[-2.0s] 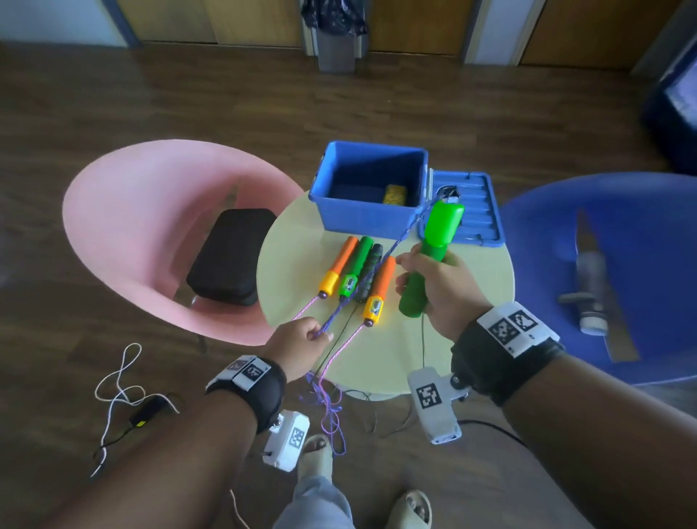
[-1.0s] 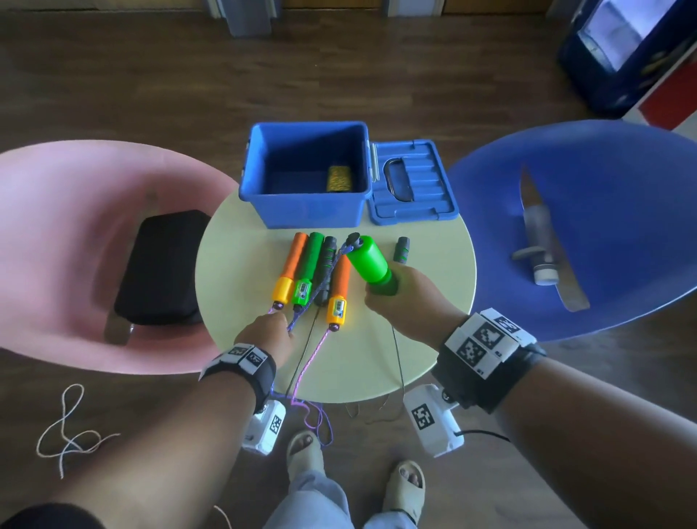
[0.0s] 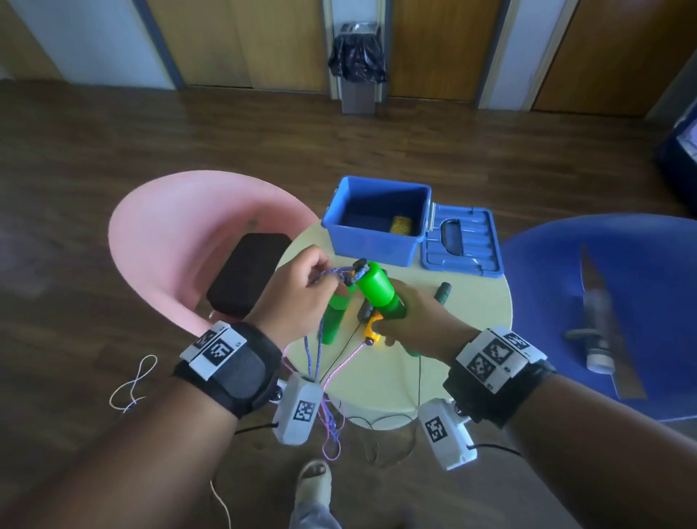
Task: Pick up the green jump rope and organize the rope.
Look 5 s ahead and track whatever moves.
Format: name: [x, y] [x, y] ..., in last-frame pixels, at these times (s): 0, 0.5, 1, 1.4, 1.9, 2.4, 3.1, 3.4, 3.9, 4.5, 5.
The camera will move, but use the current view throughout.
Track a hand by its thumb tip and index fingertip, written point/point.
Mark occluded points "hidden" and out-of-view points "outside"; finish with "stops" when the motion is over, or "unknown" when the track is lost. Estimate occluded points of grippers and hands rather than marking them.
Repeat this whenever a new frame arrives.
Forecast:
green-handled jump rope: [377, 289] [373, 282] [365, 267] [367, 248] [328, 328] [346, 287] [316, 317] [301, 373] [316, 389] [440, 331] [584, 272]
left hand: [331, 278]/[327, 281] [337, 262]/[331, 269] [283, 316]/[276, 321] [271, 362]/[265, 376] [260, 321]/[253, 342] [222, 328]/[220, 346] [238, 324]/[238, 328] [245, 326]/[245, 331] [277, 368]/[277, 367] [292, 378]/[283, 397] [237, 394]/[226, 419]
right hand: [376, 326]/[365, 302] [359, 316]/[351, 285] [344, 274]/[335, 275] [342, 253]/[311, 247] [307, 340]/[294, 326] [320, 297]/[311, 288] [295, 331]/[283, 316] [284, 389]/[255, 380] [301, 412]/[287, 402] [424, 343]/[415, 335] [573, 278]/[560, 273]

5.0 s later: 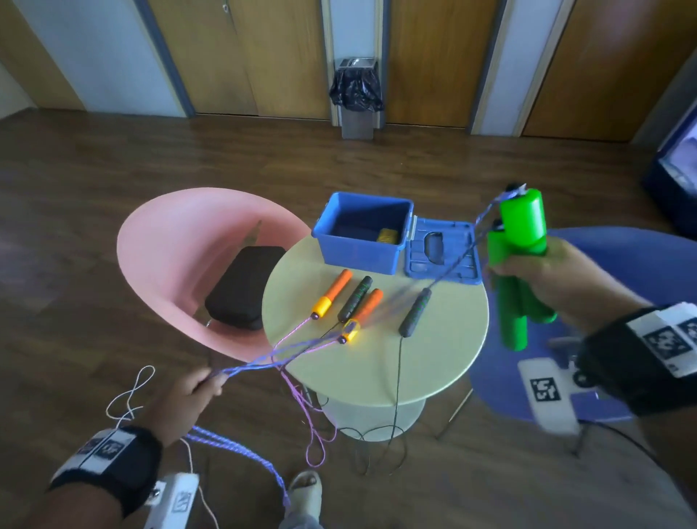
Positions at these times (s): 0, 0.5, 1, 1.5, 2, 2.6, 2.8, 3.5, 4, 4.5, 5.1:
green-handled jump rope: [517, 262] [427, 277] [393, 329] [407, 337] [452, 339] [378, 428] [444, 444] [359, 446] [426, 464] [405, 458] [409, 441]
left hand: [224, 378]/[213, 400] [292, 399]/[295, 378] [378, 308]/[390, 297] [394, 292]/[389, 319] [357, 343]/[348, 355] [397, 358]/[372, 374] [349, 375]/[327, 390] [342, 396]/[320, 411] [310, 398]/[286, 418] [358, 355]/[343, 376] [354, 357]/[360, 385]
right hand: [505, 265]/[500, 263] [443, 295]/[438, 265] [409, 356]/[396, 307] [404, 380]/[385, 312] [439, 371]/[428, 328] [403, 390]/[394, 389] [429, 381]/[426, 384] [404, 430]/[402, 440] [423, 321]/[448, 355] [360, 356]/[390, 377] [345, 349]/[357, 374]

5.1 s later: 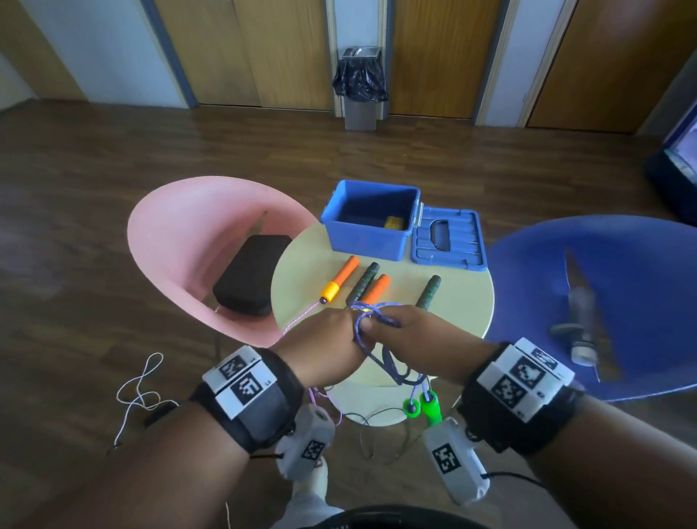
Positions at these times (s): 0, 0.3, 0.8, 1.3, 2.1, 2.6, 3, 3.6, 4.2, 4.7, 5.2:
green-handled jump rope: [423, 407] [403, 421] [453, 406] [467, 426] [446, 414] [446, 422] [458, 425] [479, 419] [418, 422] [454, 422] [426, 437]
left hand: [369, 331]/[375, 356] [360, 339]/[349, 358] [268, 329]/[254, 354] [346, 314]/[367, 311] [401, 317]/[416, 319] [313, 264]/[326, 259] [261, 232]/[241, 247] [285, 317]/[280, 306] [388, 332]/[355, 341] [358, 309]/[321, 321] [371, 284]/[339, 302]
right hand: [361, 322]/[372, 346] [387, 312]/[405, 327] [465, 285]/[474, 304] [436, 377]/[449, 368] [397, 326]/[399, 344] [420, 330]/[433, 355] [432, 339]/[435, 359] [413, 338]/[417, 360] [408, 340]/[413, 365] [407, 345]/[428, 368] [425, 360]/[442, 382]

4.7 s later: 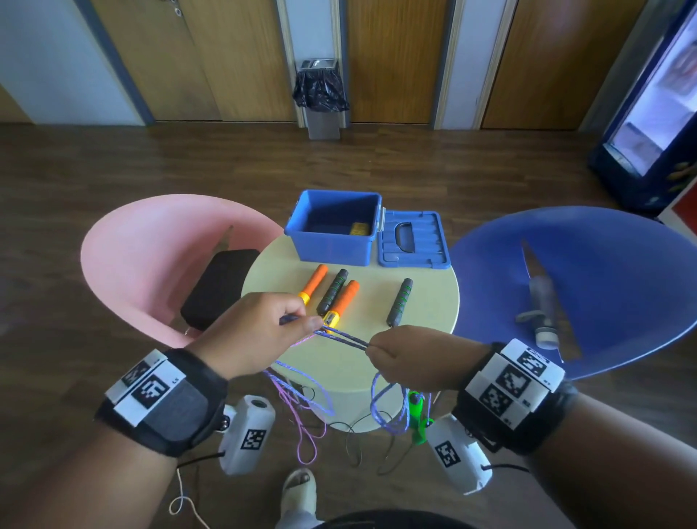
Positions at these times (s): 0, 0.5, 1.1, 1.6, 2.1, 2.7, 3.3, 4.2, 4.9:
green-handled jump rope: [417, 418] [389, 436] [409, 430] [408, 441] [391, 461] [388, 455] [452, 438] [409, 439] [484, 412]
left hand: [319, 317]/[282, 334] [326, 292]/[295, 313] [338, 284]/[308, 311] [356, 273]/[337, 305] [373, 288]/[339, 312] [352, 245]/[315, 270] [236, 380]/[209, 392] [354, 340]/[319, 358] [201, 283]/[173, 306]
right hand: [369, 348]/[391, 368] [386, 361]/[403, 381] [387, 356]/[407, 366] [389, 373]/[402, 388] [387, 363]/[382, 385] [395, 369]/[403, 387] [408, 371]/[410, 379] [399, 372]/[403, 380] [444, 362]/[443, 368]

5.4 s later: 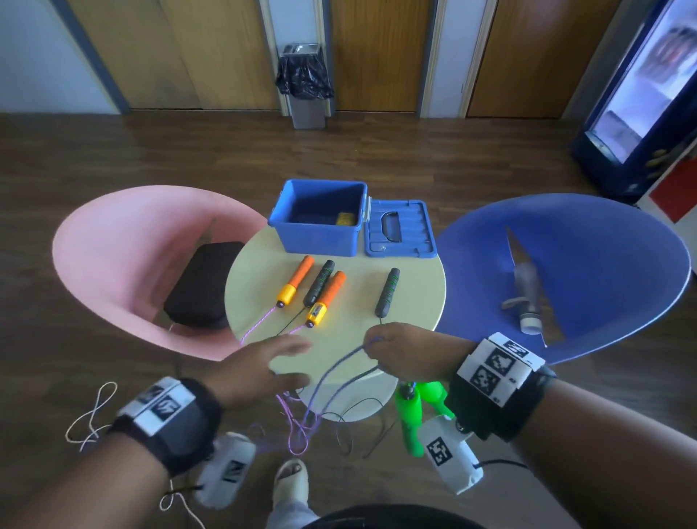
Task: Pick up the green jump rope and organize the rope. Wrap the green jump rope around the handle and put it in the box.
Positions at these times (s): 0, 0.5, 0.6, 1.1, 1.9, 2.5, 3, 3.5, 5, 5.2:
green-handled jump rope: [416, 409] [395, 405] [402, 407] [388, 362] [397, 369] [383, 347] [389, 348] [331, 285] [380, 190] [373, 185]
left hand: [315, 386]/[315, 349] [379, 348]/[356, 367] [382, 336]/[354, 353] [400, 297]/[372, 327] [380, 217]/[363, 253] [323, 193]/[312, 224] [299, 211]/[300, 228] [364, 169]/[343, 209] [314, 299]/[314, 321] [342, 315]/[343, 304]
right hand: [369, 346]/[364, 356] [372, 360]/[369, 341] [380, 363]/[371, 346] [375, 345]/[371, 325] [392, 354]/[346, 333] [386, 342]/[348, 330] [370, 363]/[351, 352] [311, 354]/[328, 244] [383, 213]/[391, 184] [381, 210]/[386, 176]

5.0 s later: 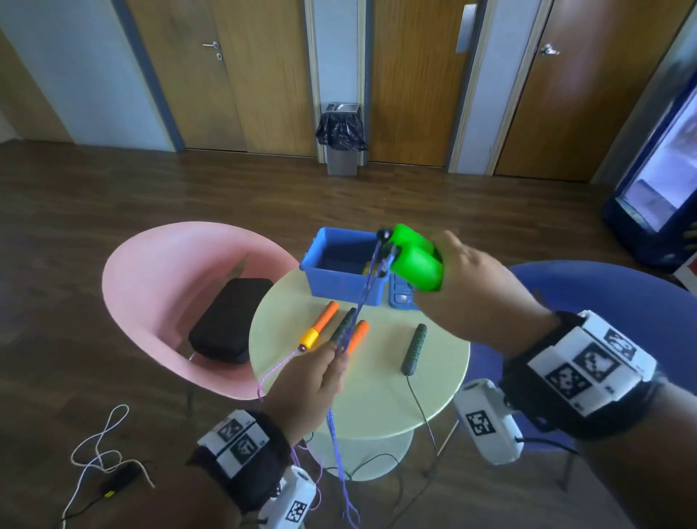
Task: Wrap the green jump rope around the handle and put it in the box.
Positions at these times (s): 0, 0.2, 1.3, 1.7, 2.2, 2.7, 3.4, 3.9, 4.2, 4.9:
green-handled jump rope: [416, 260] [410, 254] [387, 319] [386, 321] [387, 319] [430, 307] [435, 279] [442, 285] [434, 295] [424, 323]
left hand: [344, 355]/[341, 377] [370, 374]/[370, 362] [372, 283]/[377, 294] [373, 286]/[375, 295] [369, 286]/[372, 294] [370, 284]/[373, 316] [395, 322]/[374, 352] [408, 350]/[382, 366] [420, 363]/[392, 362] [413, 353]/[377, 369]
right hand: [419, 283]/[428, 257] [417, 281]/[424, 250] [409, 347]/[419, 318] [404, 342]/[419, 321] [398, 352]/[409, 309] [418, 340]/[415, 330] [439, 319]/[443, 306] [463, 310]/[467, 295] [459, 313]/[461, 299] [460, 326]/[454, 315]

